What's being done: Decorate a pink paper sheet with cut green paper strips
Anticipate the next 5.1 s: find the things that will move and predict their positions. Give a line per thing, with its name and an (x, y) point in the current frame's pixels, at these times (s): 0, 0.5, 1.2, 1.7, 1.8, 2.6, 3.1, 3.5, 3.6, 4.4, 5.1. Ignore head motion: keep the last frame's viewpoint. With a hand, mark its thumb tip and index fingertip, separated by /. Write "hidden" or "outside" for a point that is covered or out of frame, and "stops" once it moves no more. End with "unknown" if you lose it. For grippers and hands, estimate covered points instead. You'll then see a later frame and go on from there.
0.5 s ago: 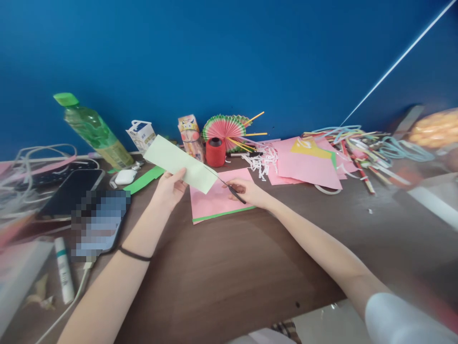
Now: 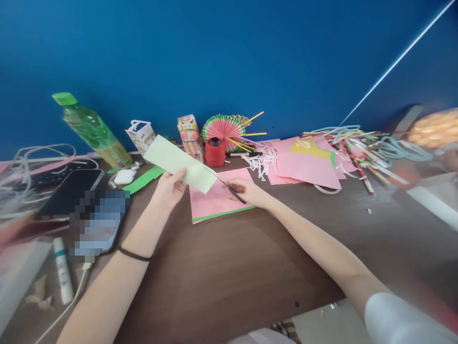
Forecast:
light green paper piece: (181, 164) (181, 165) (182, 165) (197, 172) (198, 173) (198, 174) (199, 175) (206, 179) (207, 179) (209, 183) (212, 189)
left hand: (185, 170)/(181, 156) (184, 170)/(181, 158) (191, 174)/(189, 168) (205, 180)/(203, 174) (207, 180)/(205, 175) (207, 180)/(206, 175) (198, 173)/(199, 173) (211, 181)/(212, 180) stops

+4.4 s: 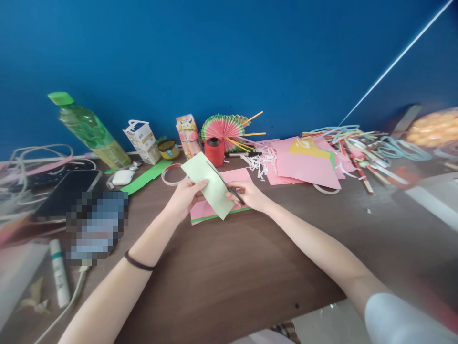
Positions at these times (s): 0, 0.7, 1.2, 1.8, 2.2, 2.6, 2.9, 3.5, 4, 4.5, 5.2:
light green paper piece: (208, 183) (211, 189) (213, 188) (213, 191) (202, 183) (207, 182) (202, 189) (192, 210) (187, 207) (196, 195) (176, 171)
left hand: (209, 181)/(211, 181) (209, 180)/(210, 181) (213, 182)/(215, 182) (208, 180)/(211, 181) (191, 169)/(194, 169) (184, 163)/(199, 165) (195, 177)/(197, 174) (205, 190)/(205, 192) (207, 183)/(204, 183) (196, 174)/(188, 164) (162, 166)/(158, 162)
right hand: (224, 197)/(222, 191) (225, 194)/(223, 193) (224, 193)/(222, 193) (225, 193)/(224, 191) (226, 195)/(226, 192) (225, 197)/(229, 196) (225, 201)/(228, 200) (229, 201)/(231, 200) (229, 199)/(230, 197) (228, 200)/(229, 199) (226, 204)/(228, 202)

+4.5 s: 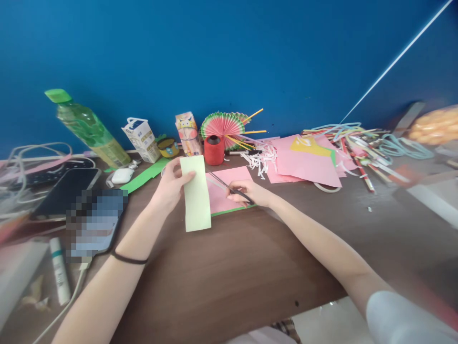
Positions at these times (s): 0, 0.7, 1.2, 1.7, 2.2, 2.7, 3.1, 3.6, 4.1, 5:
light green paper piece: (196, 193) (175, 169) (173, 168) (176, 169) stops
left hand: (195, 173)/(188, 162) (161, 164)/(158, 160) (159, 162)/(158, 159) (163, 163)/(160, 159) stops

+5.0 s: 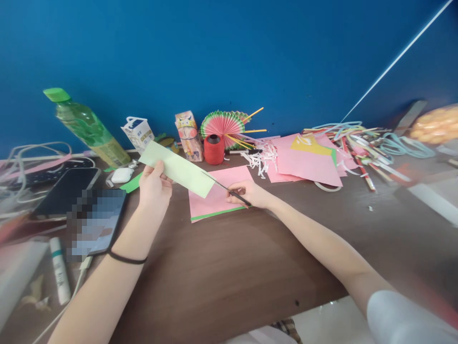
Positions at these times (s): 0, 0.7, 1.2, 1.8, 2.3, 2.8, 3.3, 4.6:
light green paper piece: (177, 169) (181, 165) (181, 161) (203, 172) (205, 175) (205, 176) (205, 176) hidden
black-handled scissors: (230, 191) (229, 190) (233, 192) (227, 199) (227, 201) (227, 201) (227, 201) (260, 174)
left hand: (162, 164)/(158, 159) (192, 174)/(172, 158) (188, 171)/(182, 159) (206, 183)/(202, 171) (209, 185)/(205, 174) stops
right hand: (225, 203)/(229, 201) (226, 202)/(228, 201) (234, 204)/(233, 203) (230, 212)/(229, 212) (229, 213)/(229, 213) (230, 214)/(229, 213) (230, 215)/(230, 214) (266, 181)/(258, 169)

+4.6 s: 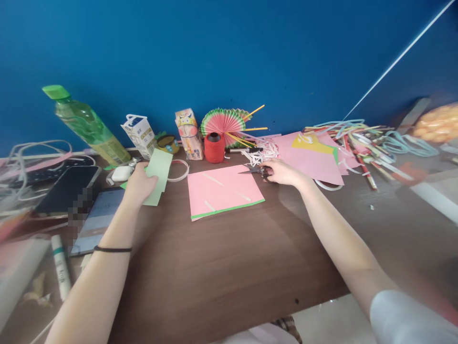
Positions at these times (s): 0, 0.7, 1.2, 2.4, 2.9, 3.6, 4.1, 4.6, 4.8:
long thin green paper strip: (226, 187) (227, 188) (226, 188) (219, 196) stops
short thin green paper strip: (210, 205) (204, 202) (200, 199) hidden hidden hidden hidden hidden hidden
right hand: (266, 179)/(259, 167) (235, 193)/(236, 186) (234, 189)/(233, 189) (224, 194)/(223, 196) stops

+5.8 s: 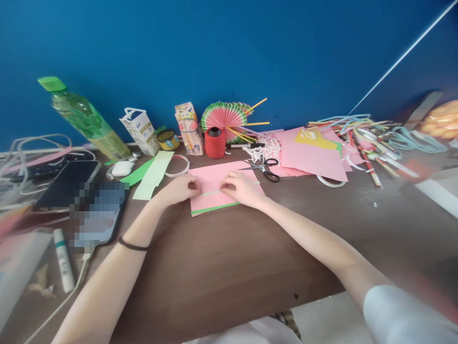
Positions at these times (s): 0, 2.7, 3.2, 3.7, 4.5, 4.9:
thin roll of white tape: (176, 166) (176, 166) (176, 166) (176, 166) (204, 159) (217, 166)
right hand: (221, 190)/(220, 191) (226, 184)/(221, 186) (226, 184)/(221, 186) (226, 184)/(220, 186) (233, 173)/(225, 172) (224, 159)/(223, 159)

